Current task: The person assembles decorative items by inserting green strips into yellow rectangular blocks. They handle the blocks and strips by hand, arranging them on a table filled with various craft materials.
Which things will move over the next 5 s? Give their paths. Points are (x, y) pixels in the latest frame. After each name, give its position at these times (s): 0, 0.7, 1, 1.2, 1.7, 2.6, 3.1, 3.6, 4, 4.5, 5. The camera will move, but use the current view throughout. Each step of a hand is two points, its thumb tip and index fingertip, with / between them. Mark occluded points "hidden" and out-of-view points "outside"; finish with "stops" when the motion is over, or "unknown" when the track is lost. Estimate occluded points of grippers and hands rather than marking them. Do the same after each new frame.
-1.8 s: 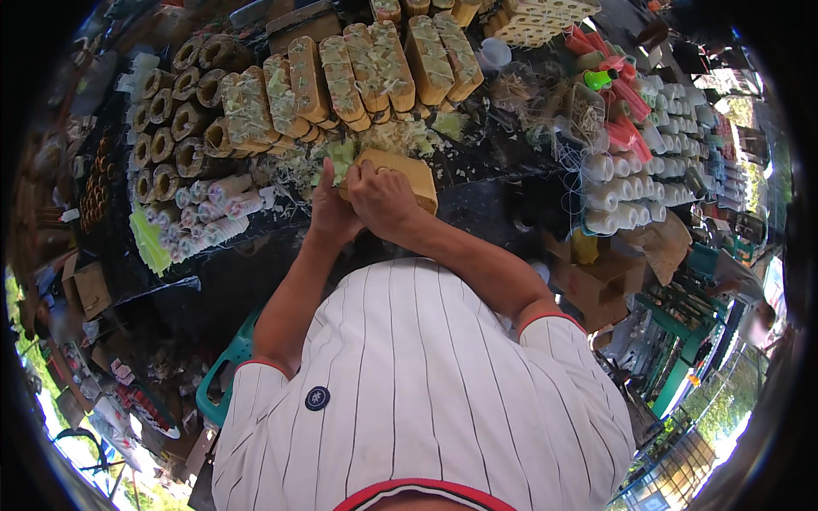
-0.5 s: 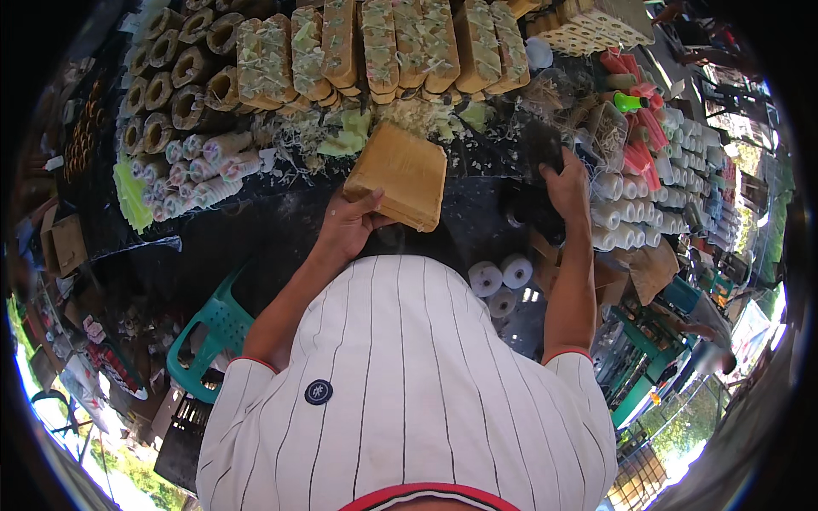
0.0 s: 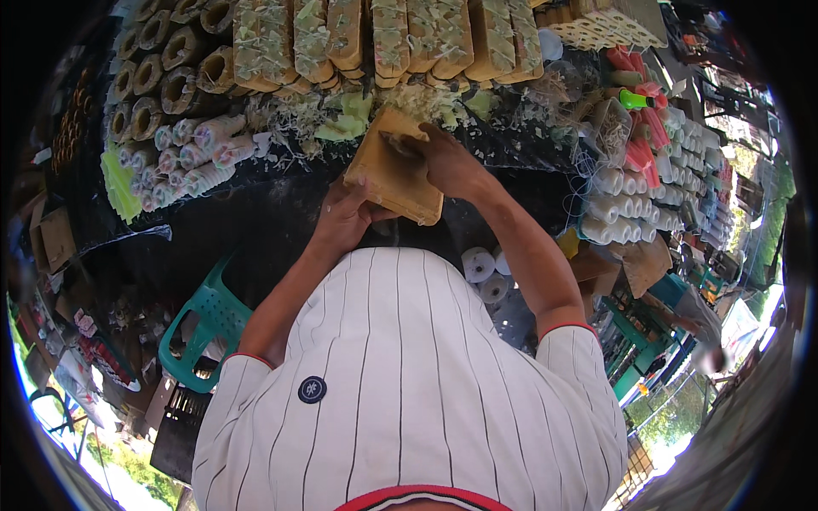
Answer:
yellow mold half with green candles: (395, 174) (396, 173) (394, 173) (395, 173) (394, 174) (390, 180) (390, 176) (400, 137) (403, 148) (407, 146) (419, 173)
empty yellow grooved mold half: (397, 164) (399, 164) (395, 164) (397, 166) (396, 167) (391, 174) (392, 169) (410, 139) (411, 153) (416, 154) (422, 153)
metal scraper blade: (403, 144) (399, 149) (392, 143) (403, 122) (396, 145) (413, 133) (412, 122) (384, 176) (416, 159) (441, 159) (471, 172)
left hand: (363, 175)/(383, 163) (385, 184)/(382, 166) (382, 192)/(376, 173) (379, 192)/(373, 173) (371, 205)/(368, 184) (371, 205)/(369, 188) (377, 198)/(370, 179) (386, 201)/(377, 162) (386, 195)/(383, 151) (409, 188)/(406, 150) (417, 189)/(425, 158)
right hand: (434, 165)/(409, 134) (423, 156)/(417, 143) (411, 155)/(410, 145) (409, 149)/(408, 139) (415, 162)/(411, 142) (427, 158)/(418, 137) (418, 153)/(414, 134) (427, 180)/(412, 145) (439, 194)/(423, 154) (458, 199)/(443, 159) (484, 186)/(459, 156)

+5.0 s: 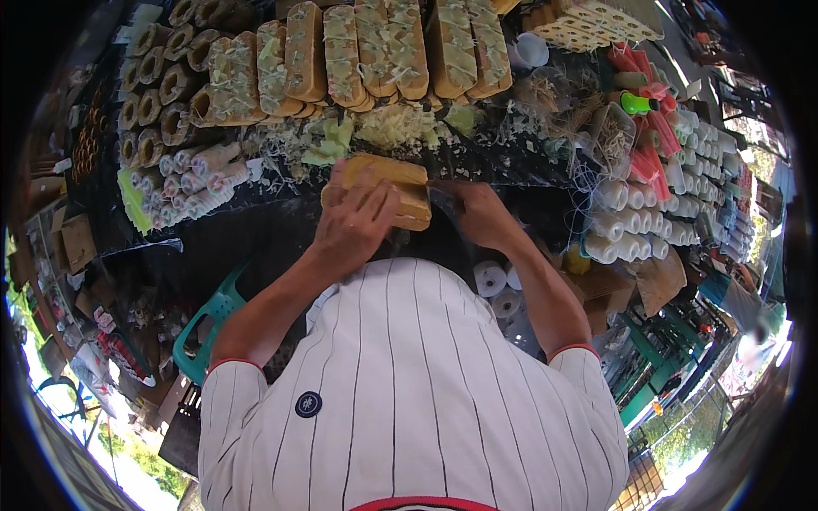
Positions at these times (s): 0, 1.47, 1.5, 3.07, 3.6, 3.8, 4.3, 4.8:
yellow mold half with green candles: (386, 199) (354, 193) (354, 191) (360, 185) (357, 176) (353, 171) (367, 162) (366, 161)
empty yellow grooved mold half: (389, 179) (364, 198) (366, 196) (369, 178) (364, 167) (358, 160) (370, 150) (367, 149)
metal scraper blade: (442, 195) (351, 182) (371, 162) (473, 155) (473, 155) (473, 155) (473, 155) (503, 144)
left hand: (387, 215)/(390, 184) (357, 233)/(339, 185) (353, 233)/(338, 184) (367, 165)/(335, 140) (350, 166)/(336, 133) (344, 163)/(327, 135) (356, 154)/(329, 134) (355, 151)/(334, 138)
right hand: (460, 209)/(434, 178) (389, 194)/(378, 169) (394, 185)/(386, 163) (482, 159)/(474, 132) (389, 205)/(386, 170) (390, 185)/(382, 154) (472, 169)/(481, 125) (496, 150)/(490, 134)

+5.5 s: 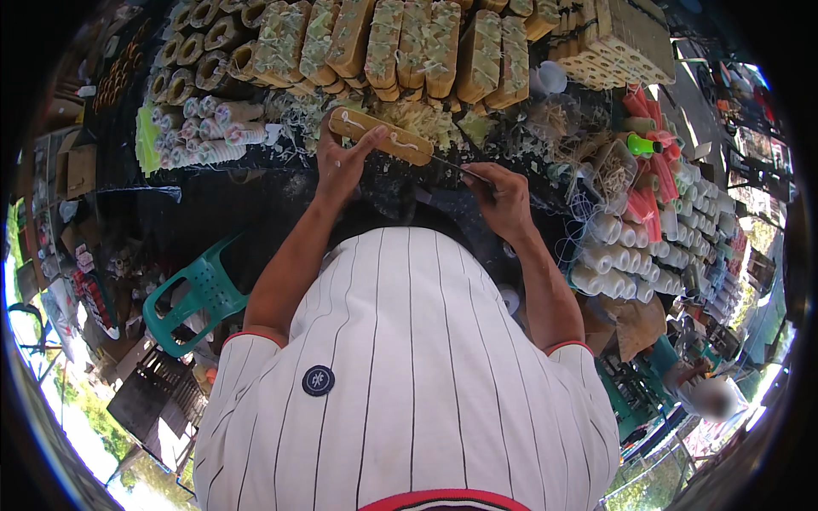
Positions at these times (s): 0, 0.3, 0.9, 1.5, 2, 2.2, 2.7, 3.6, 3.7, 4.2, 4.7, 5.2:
yellow mold half with green candles: (380, 141) (379, 140) (377, 146) (367, 170) (301, 204) (283, 199) (268, 181) (373, 84) (393, 72) (410, 58) (411, 53) (411, 49)
empty yellow grooved mold half: (383, 130) (383, 130) (383, 131) (395, 121) (445, 136) (448, 167) (428, 160) (407, 161) stops
metal scraper blade: (460, 170) (461, 173) (504, 162) stops
left hand: (381, 128)/(355, 112) (382, 128)/(356, 112) (381, 135)/(352, 117) (365, 180)/(357, 154) (265, 240)/(268, 205) (243, 240)/(245, 203) (214, 215)/(229, 180) (323, 34)/(351, 20) (372, 12)/(384, 10) outside outside outside
right hand: (470, 177)/(465, 167) (465, 176)/(464, 168) (511, 154)/(536, 152) (414, 135)/(419, 122) (498, 130)/(486, 119) (497, 149)/(483, 146) (471, 161)/(461, 166) (434, 126)/(433, 108) (439, 116)/(439, 105) (436, 97)/(432, 102) (465, 78)/(464, 103) (460, 82)/(478, 104)

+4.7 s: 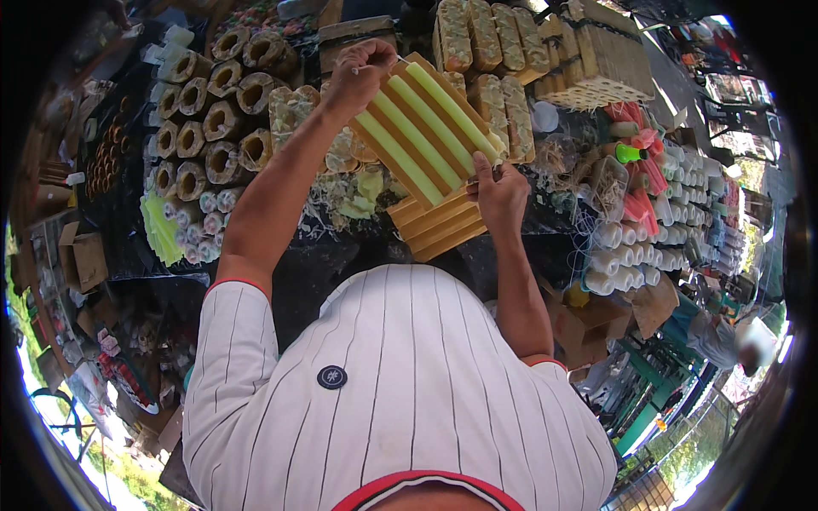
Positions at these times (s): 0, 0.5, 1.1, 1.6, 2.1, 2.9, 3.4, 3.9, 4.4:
yellow mold half with green candles: (424, 132) (423, 127) (427, 134) (419, 132) (430, 140) (323, 244) (327, 240) (330, 235) (316, 238)
left hand: (393, 58)/(393, 58) (399, 54)/(399, 57) (387, 73)/(384, 69) (388, 75)/(383, 75) (396, 80)/(385, 76) (326, 255)/(319, 234) (339, 267)/(335, 239) (349, 267)/(349, 242) (327, 262)/(334, 246)
right hand: (478, 151)/(479, 170) (474, 155)/(492, 171) (409, 87)/(414, 60) (445, 100)/(460, 74) (465, 189)/(459, 175) (342, 262)/(354, 238) (350, 258)/(361, 243) (352, 262)/(363, 249) (328, 252)/(349, 234)

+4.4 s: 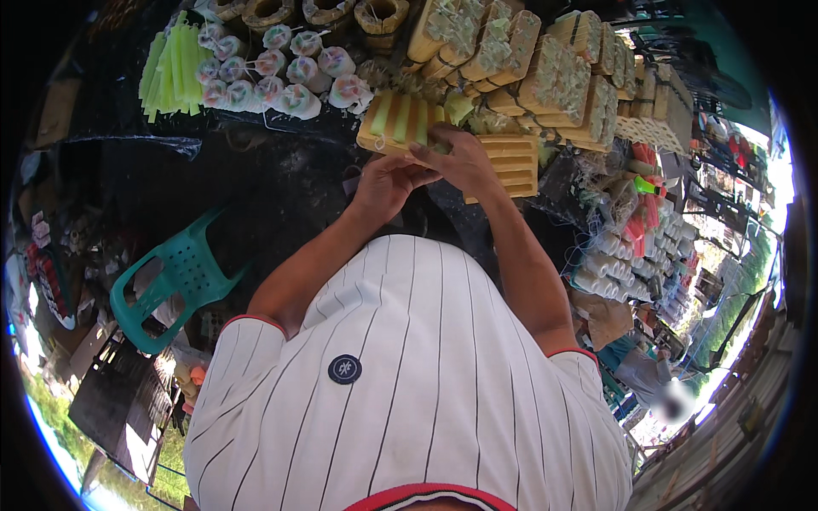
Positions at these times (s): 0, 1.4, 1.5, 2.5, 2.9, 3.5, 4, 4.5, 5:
yellow mold half with green candles: (401, 128) (401, 124) (402, 122) (412, 126) (403, 132) (426, 132) (426, 138) (423, 138) (417, 139)
metal scraper blade: (557, 187) (557, 187) (557, 187) (557, 187) (557, 187) (557, 187) (557, 187) (557, 187) (563, 169)
left hand: (409, 157)/(422, 144) (429, 153)/(417, 129) (433, 153)/(419, 130) (444, 148)/(420, 119) (416, 158)/(407, 134) (390, 197)/(403, 140) (444, 153)/(423, 109) (441, 141)/(440, 88) (421, 66)/(429, 103)
right hand: (415, 148)/(430, 142) (399, 122)/(419, 122) (397, 121)/(417, 119) (383, 100)/(409, 119) (413, 104)/(432, 107) (480, 72)/(471, 78) (431, 84)/(424, 89) (448, 102)/(429, 102) (547, 175)/(571, 180)

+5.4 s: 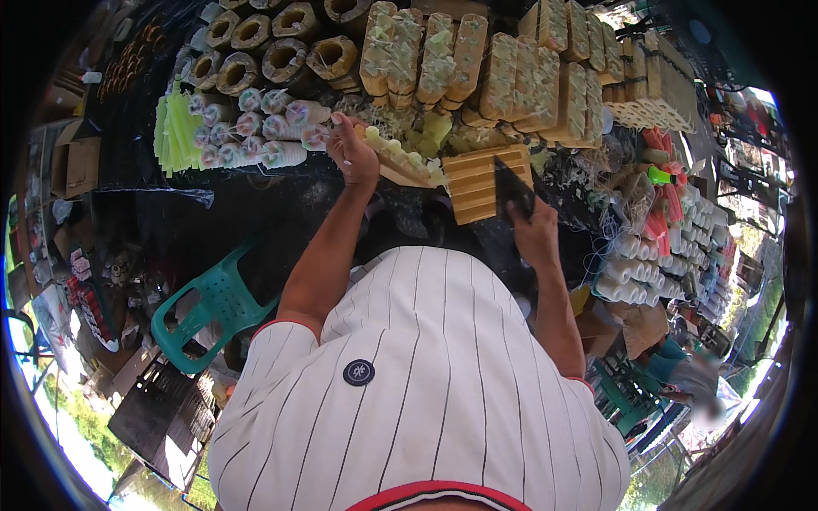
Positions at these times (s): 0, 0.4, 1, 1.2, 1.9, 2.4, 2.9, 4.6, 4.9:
yellow mold half with green candles: (400, 158) (401, 172) (404, 147) (397, 151) (390, 144) (396, 155) (396, 155) (390, 151) (381, 152)
metal scraper blade: (514, 188) (454, 174) (434, 204) (437, 203) (450, 180) (455, 177) (463, 164) (455, 144) (460, 118)
left hand: (333, 112)/(366, 128) (394, 189)/(375, 150) (399, 166)/(392, 145) (389, 174)/(383, 152) (389, 165)/(376, 157) (395, 177)/(388, 167) (398, 174)/(392, 159) (389, 173)/(379, 159) (383, 166)/(373, 148)
right hand: (509, 206)/(513, 188) (452, 187)/(453, 172) (448, 214)/(437, 187) (432, 213)/(421, 185) (433, 201)/(424, 172) (429, 195)/(428, 180) (431, 186)/(435, 178) (433, 166)/(434, 163) (439, 156)/(437, 135)

